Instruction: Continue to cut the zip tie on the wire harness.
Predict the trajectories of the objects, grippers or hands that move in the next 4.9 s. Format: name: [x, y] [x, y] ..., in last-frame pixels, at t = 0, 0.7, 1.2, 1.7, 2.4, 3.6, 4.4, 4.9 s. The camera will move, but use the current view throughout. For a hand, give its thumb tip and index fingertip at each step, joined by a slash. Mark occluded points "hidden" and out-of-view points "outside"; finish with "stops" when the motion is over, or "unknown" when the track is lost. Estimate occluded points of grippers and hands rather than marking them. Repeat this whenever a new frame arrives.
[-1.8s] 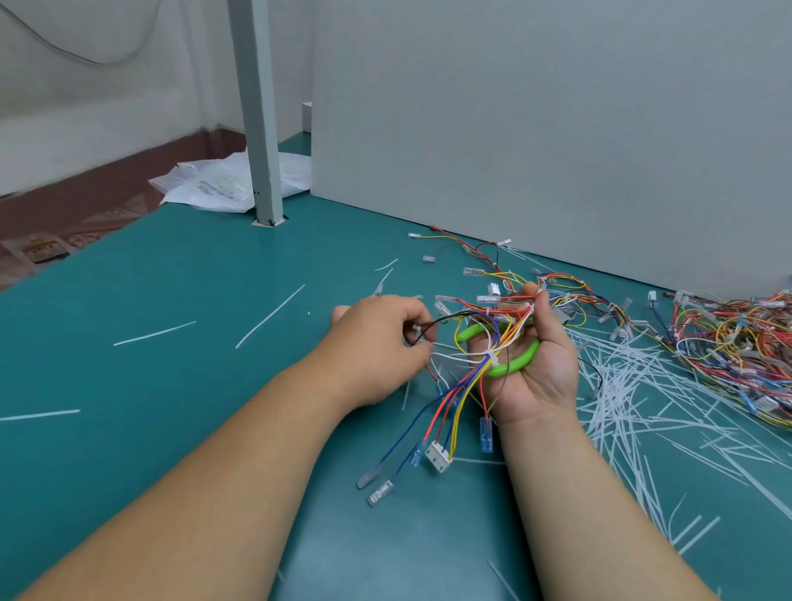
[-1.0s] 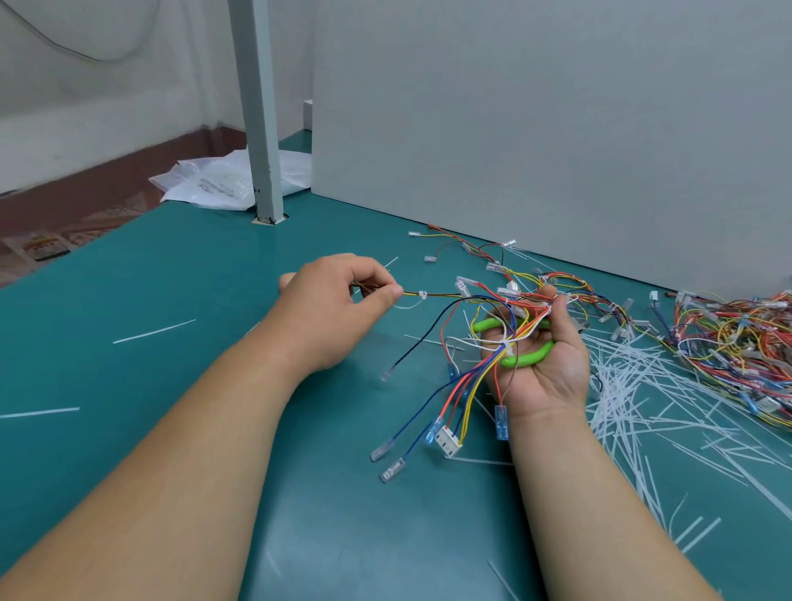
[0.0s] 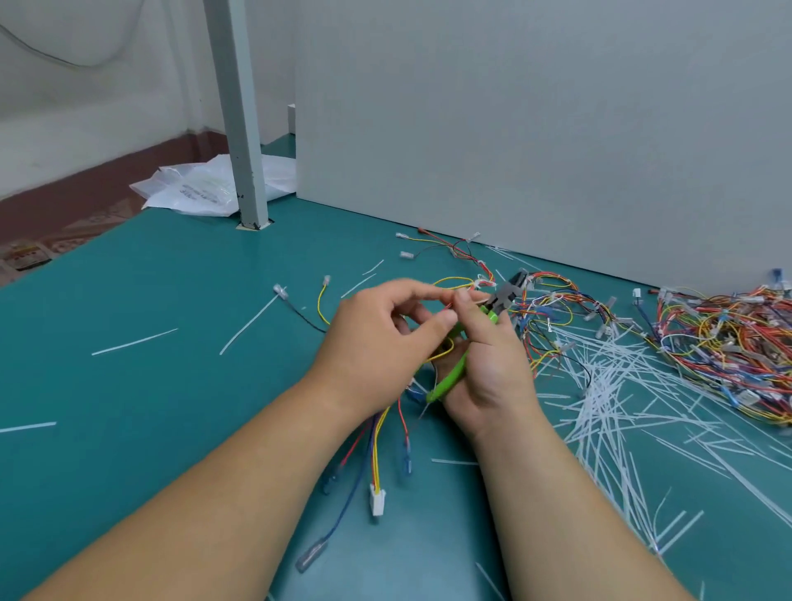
multicolored wire harness: [427, 341] [401, 346] [379, 327] [386, 328] [403, 335] [390, 328] [392, 329] [383, 324]
green-handled cutters: [480, 328] [463, 322] [466, 323] [460, 324] [470, 322] [414, 327] [427, 322] [423, 324]
left hand: [451, 311]/[449, 294] [427, 294]/[446, 307] [394, 259]/[403, 275] [410, 271]/[413, 269] [431, 288]/[433, 304] [412, 261]/[418, 277] [409, 267]/[408, 284] [398, 263]/[398, 278]
right hand: [447, 294]/[453, 293] [433, 298]/[438, 294] [457, 304]/[438, 281] [443, 287]/[423, 295] [447, 287]/[441, 299] [402, 303]/[382, 318] [406, 306]/[412, 328] [399, 308]/[406, 334]

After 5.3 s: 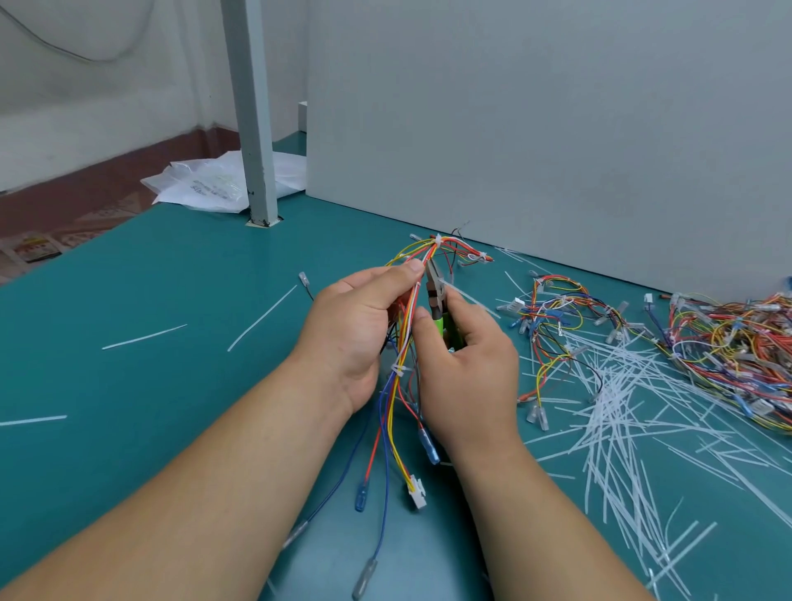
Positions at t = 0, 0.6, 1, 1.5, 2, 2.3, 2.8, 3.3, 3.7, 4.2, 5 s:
multicolored wire harness: [405, 328] [408, 334] [398, 329] [408, 336] [401, 335] [397, 333] [399, 332] [397, 329] [411, 335] [427, 336] [472, 352]
green-handled cutters: [441, 325] [441, 321] [438, 324] [445, 322] [446, 321] [441, 321] [442, 321] [440, 318] [461, 330] [473, 331] [517, 337]
left hand: [424, 267]/[421, 285] [422, 273]/[429, 282] [415, 267]/[412, 281] [424, 273]/[434, 276] [421, 276]/[440, 285] [418, 272]/[437, 279] [420, 272]/[438, 277] [418, 271]/[428, 277] [438, 288]/[447, 290] [456, 307]/[443, 292] [465, 380]/[458, 368]
right hand: [417, 309]/[410, 308] [419, 310]/[414, 320] [413, 312]/[417, 325] [420, 312]/[418, 304] [422, 309]/[421, 299] [419, 311]/[420, 287] [419, 309]/[416, 305] [419, 307]/[418, 323] [453, 290]/[439, 309] [456, 299]/[456, 303] [508, 285]/[510, 296]

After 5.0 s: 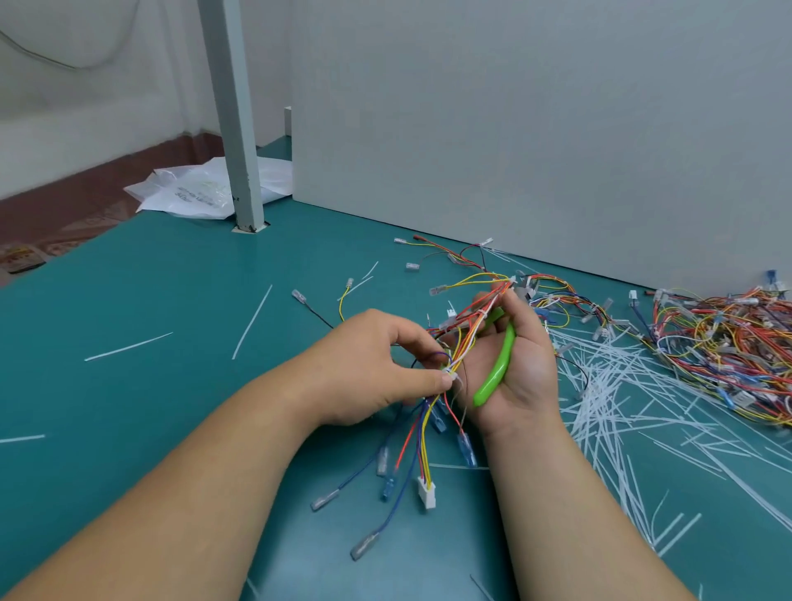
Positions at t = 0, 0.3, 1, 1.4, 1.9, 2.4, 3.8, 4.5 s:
multicolored wire harness: [458, 353] [431, 330] [430, 283] [421, 304] [426, 307] [417, 287] [421, 318] [391, 281]
green-handled cutters: [502, 337] [497, 328] [458, 326] [470, 327] [476, 328] [457, 326] [466, 332] [463, 319]
left hand: [451, 381]/[444, 370] [431, 339]/[429, 338] [419, 298]/[424, 288] [431, 315]/[425, 305] [436, 319]/[427, 291] [413, 292]/[408, 275] [429, 319]/[430, 326] [394, 283]/[396, 288]
right hand: [492, 286]/[494, 297] [513, 281]/[499, 286] [437, 292]/[427, 285] [444, 295]/[446, 297] [458, 294]/[463, 291] [460, 281]/[440, 263] [439, 299]/[442, 302] [449, 313]/[444, 319]

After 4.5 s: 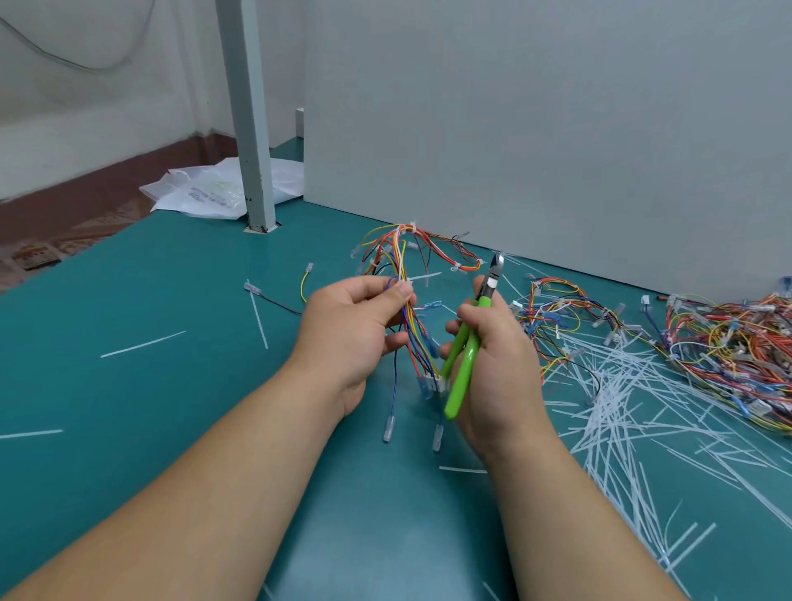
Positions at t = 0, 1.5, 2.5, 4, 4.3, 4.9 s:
multicolored wire harness: [403, 283] [408, 270] [429, 283] [500, 318] [483, 316] [468, 317]
green-handled cutters: [475, 322] [426, 341] [465, 335] [510, 349] [488, 347] [479, 338]
left hand: [406, 285]/[408, 290] [409, 284]/[411, 281] [424, 298]/[429, 290] [376, 278]/[397, 250] [429, 286]/[431, 289] [393, 288]/[404, 290]
right hand: [461, 315]/[457, 322] [406, 328]/[405, 326] [460, 306]/[451, 302] [514, 299]/[525, 296] [489, 294]/[487, 288] [483, 299]/[477, 296]

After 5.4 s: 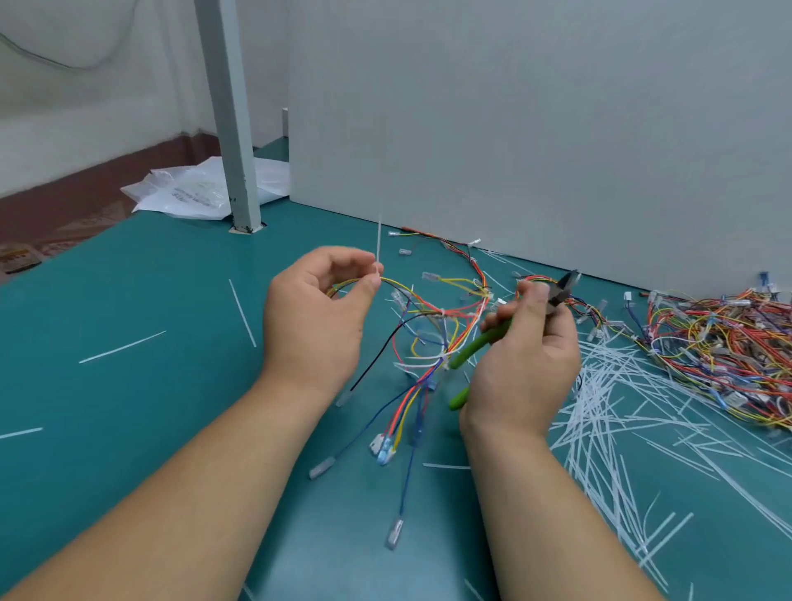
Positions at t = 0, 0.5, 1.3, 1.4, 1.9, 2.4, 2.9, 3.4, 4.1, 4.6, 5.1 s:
multicolored wire harness: [439, 341] [398, 346] [400, 340] [400, 338] [379, 342] [389, 356] [386, 342] [376, 336] [381, 339] stops
green-handled cutters: [514, 325] [439, 336] [472, 348] [469, 347] [426, 336] [441, 341] [428, 336] [425, 330] [411, 326] stops
left hand: [375, 276]/[374, 263] [405, 304]/[409, 293] [396, 279]/[403, 293] [390, 271]/[397, 284] [402, 270]/[409, 287] [428, 306]/[436, 318] [397, 282]/[404, 293] [387, 263]/[392, 273] [403, 275]/[408, 282] [404, 272]/[408, 290] [400, 277]/[401, 300]
right hand: [539, 287]/[513, 293] [413, 305]/[411, 299] [497, 309]/[464, 301] [490, 314]/[462, 297] [437, 305]/[401, 298] [439, 299]/[436, 308] [421, 327]/[398, 306] [432, 305]/[406, 305] [411, 308]/[381, 312] [404, 301]/[378, 310] [402, 307]/[379, 313]

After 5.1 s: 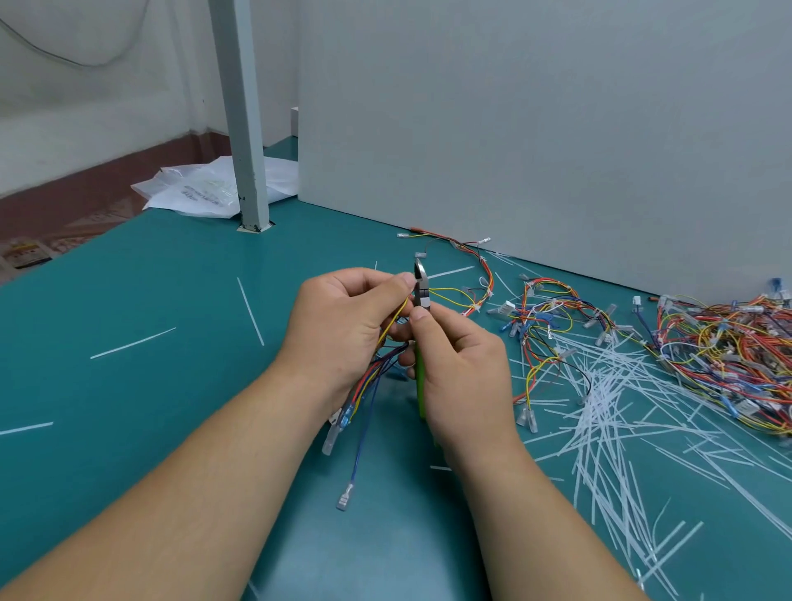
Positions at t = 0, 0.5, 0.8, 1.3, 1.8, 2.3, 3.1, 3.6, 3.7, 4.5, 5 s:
multicolored wire harness: [389, 344] [386, 347] [385, 347] [386, 346] [383, 343] [383, 343] [435, 336] [382, 218] [384, 193] [478, 270] [528, 269]
green-handled cutters: [421, 331] [419, 333] [417, 335] [419, 334] [416, 335] [418, 332] [507, 340] [504, 335] [487, 350] [471, 441] [471, 441]
left hand: [410, 278]/[411, 301] [406, 280]/[410, 303] [406, 282]/[407, 304] [410, 279]/[410, 299] [403, 272]/[410, 289] [404, 273]/[410, 291] [460, 365]/[417, 284] [379, 192]/[365, 220] [371, 158]/[364, 191] [445, 239]/[454, 232] [408, 235]/[419, 272]
right hand: [412, 308]/[389, 313] [412, 306]/[391, 333] [410, 308]/[391, 335] [413, 309]/[384, 320] [410, 309]/[390, 334] [413, 305]/[396, 345] [517, 293]/[500, 309] [490, 319]/[518, 272] [476, 348]/[470, 301] [464, 294]/[461, 287] [516, 296]/[511, 282]

